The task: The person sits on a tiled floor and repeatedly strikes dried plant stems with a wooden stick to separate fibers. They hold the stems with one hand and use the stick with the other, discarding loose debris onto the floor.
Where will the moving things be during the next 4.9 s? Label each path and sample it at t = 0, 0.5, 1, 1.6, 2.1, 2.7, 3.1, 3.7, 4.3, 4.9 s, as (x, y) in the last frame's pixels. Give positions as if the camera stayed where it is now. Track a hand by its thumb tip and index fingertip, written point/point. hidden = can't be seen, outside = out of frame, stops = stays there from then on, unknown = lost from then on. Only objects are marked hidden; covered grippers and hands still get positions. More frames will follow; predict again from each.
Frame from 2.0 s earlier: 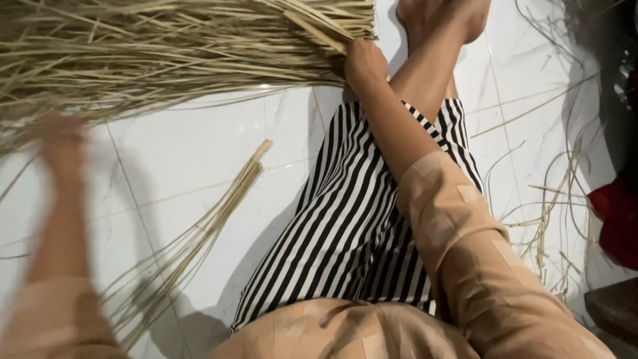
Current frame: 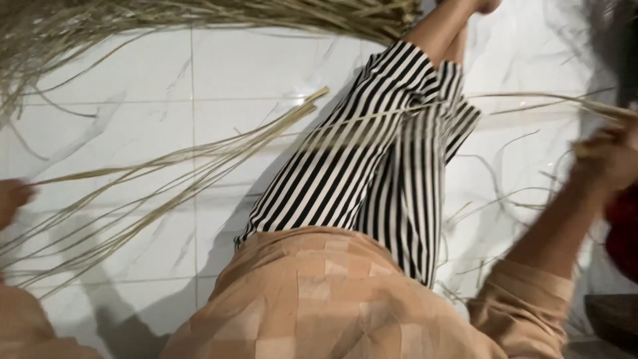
flat wooden stick: (593, 146) (502, 117) (356, 72) (361, 149) (389, 129) (479, 120) (421, 144) (549, 140) (421, 133) (536, 170)
bunch of dried stems: (369, 118) (597, 294) (374, 129) (370, 171) (389, 178) (409, 189) (387, 189) (409, 197) (384, 194) (413, 180)
right hand: (630, 124)/(619, 116) outside (357, 146)/(369, 126) (402, 179)/(398, 169) (391, 167)/(398, 178) (469, 142)/(460, 162) (426, 159)/(425, 159) (523, 142)/(511, 159) (415, 156)/(414, 176) (479, 168)/(500, 166)

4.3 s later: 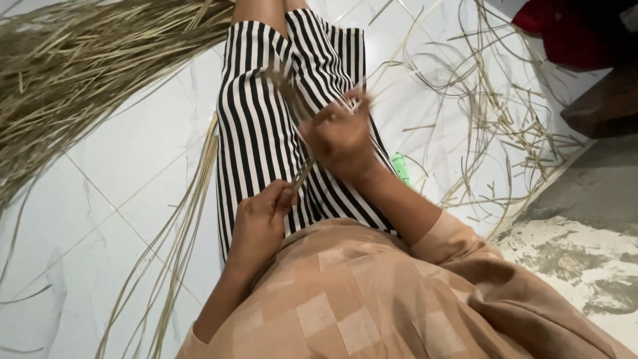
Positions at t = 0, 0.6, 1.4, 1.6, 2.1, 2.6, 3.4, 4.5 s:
flat wooden stick: (291, 98) (404, 56) (361, 50) (333, 74) (388, 46) (267, 151) (305, 104) (267, 171)
bunch of dried stems: (303, 175) (318, 144) (331, 150) (325, 160) (340, 143) (330, 136) (318, 174) (333, 118)
left hand: (289, 193)/(296, 205) (274, 175)/(276, 164) (310, 199)/(316, 217) (308, 193)/(312, 202) (304, 197)/(307, 215) (303, 196)/(303, 212) (311, 197)/(310, 207) (309, 194)/(311, 210)
right hand: (303, 122)/(318, 139) (358, 92)/(375, 75) (353, 59)/(360, 81) (329, 95)/(333, 113) (375, 43)/(378, 70) (288, 163)/(304, 170) (318, 131)/(333, 132) (305, 159)/(310, 164)

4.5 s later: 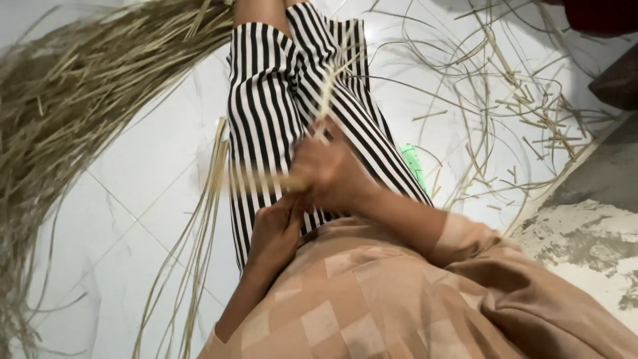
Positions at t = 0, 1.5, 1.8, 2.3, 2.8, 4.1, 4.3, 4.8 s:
flat wooden stick: (257, 181) (270, 180) (349, 64) (263, 181) (391, 48) (444, 28) (392, 33) (410, 43)
bunch of dried stems: (321, 120) (316, 120) (321, 166) (319, 118) (327, 145) (321, 152) (323, 139) (334, 161)
left hand: (302, 200)/(307, 216) (302, 200)/(301, 218) (305, 200)/(303, 222) (299, 195)/(295, 214) (297, 201)/(295, 221) (284, 210)/(283, 233) (284, 206)/(282, 229) (282, 213)/(281, 233)
right hand: (294, 165)/(301, 168) (288, 172)/(302, 181) (331, 92)/(341, 104) (277, 176)/(297, 181) (366, 71)/(362, 85) (422, 28)/(422, 49) (351, 92)/(363, 111) (390, 62)/(390, 72)

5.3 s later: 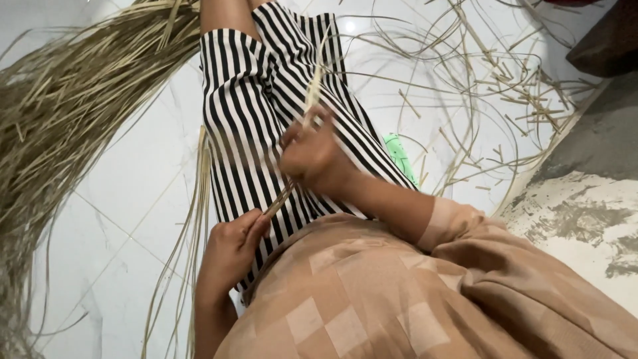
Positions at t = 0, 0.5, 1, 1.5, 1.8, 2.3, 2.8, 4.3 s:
flat wooden stick: (249, 155) (232, 167) (390, 23) (275, 75) (282, 75) (375, 26) (251, 118) (294, 58)
bunch of dried stems: (282, 197) (278, 198) (300, 152) (282, 182) (289, 170) (295, 150) (272, 200) (278, 173)
left hand: (268, 217)/(266, 237) (273, 212)/(268, 234) (239, 226)/(238, 246) (247, 224)/(244, 241) (255, 219)/(251, 233) (227, 228)/(222, 253) (249, 226)/(250, 246) (231, 225)/(235, 245)
right hand: (270, 166)/(293, 168) (263, 174)/(277, 177) (366, 44)/(365, 62) (294, 111)/(304, 125) (294, 117)/(303, 133) (348, 55)/(364, 74) (272, 161)/(284, 160) (304, 100)/(307, 106)

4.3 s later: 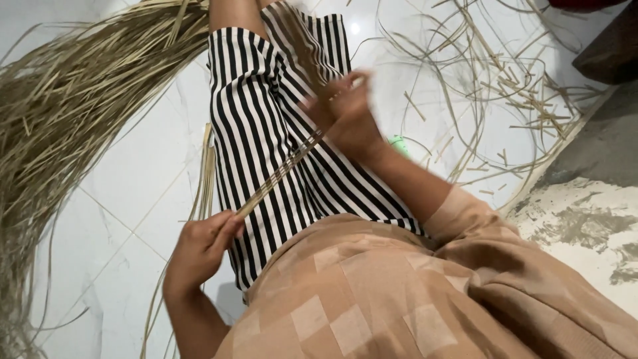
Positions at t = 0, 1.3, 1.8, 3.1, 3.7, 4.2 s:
flat wooden stick: (303, 55) (262, 81) (230, 170) (342, 22) (313, 68) (288, 108)
bunch of dried stems: (284, 170) (294, 165) (287, 189) (319, 154) (311, 158) (282, 152)
left hand: (236, 221)/(239, 241) (270, 197)/(277, 213) (276, 203)/(281, 210) (282, 202)/(285, 219) (286, 186)/(288, 197) (271, 158)/(275, 174)
right hand: (312, 97)/(315, 103) (292, 95)/(287, 94) (268, 165)/(286, 163) (337, 59)/(353, 84) (320, 106)/(333, 85) (278, 131)/(290, 138)

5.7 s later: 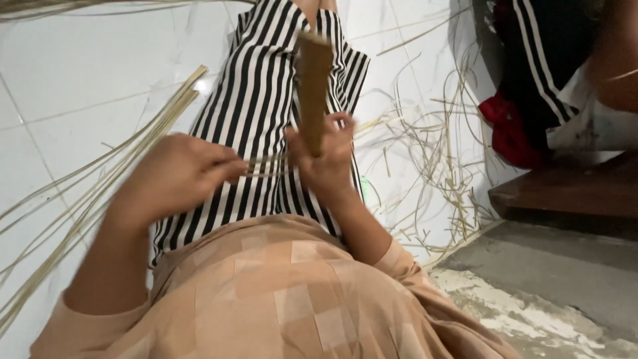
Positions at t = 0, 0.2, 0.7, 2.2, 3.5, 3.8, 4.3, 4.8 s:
flat wooden stick: (312, 92) (412, 71) (427, 43) (310, 101) (273, 95) (282, 96) (353, 72) (419, 66)
bunch of dried stems: (269, 165) (279, 146) (303, 146) (265, 153) (266, 153) (277, 152) (303, 155) (305, 136)
left hand: (242, 168)/(238, 181) (164, 154)/(166, 167) (227, 166)/(223, 184) (233, 163)/(234, 176) (258, 163)/(260, 162) (262, 161)/(270, 170) (275, 170)/(279, 171) (222, 163)/(230, 178)
right hand: (294, 130)/(301, 130) (384, 103)/(381, 107) (402, 64)/(405, 70) (287, 120)/(301, 122) (260, 131)/(272, 147) (280, 122)/(290, 140) (320, 103)/(324, 123) (381, 92)/(373, 111)

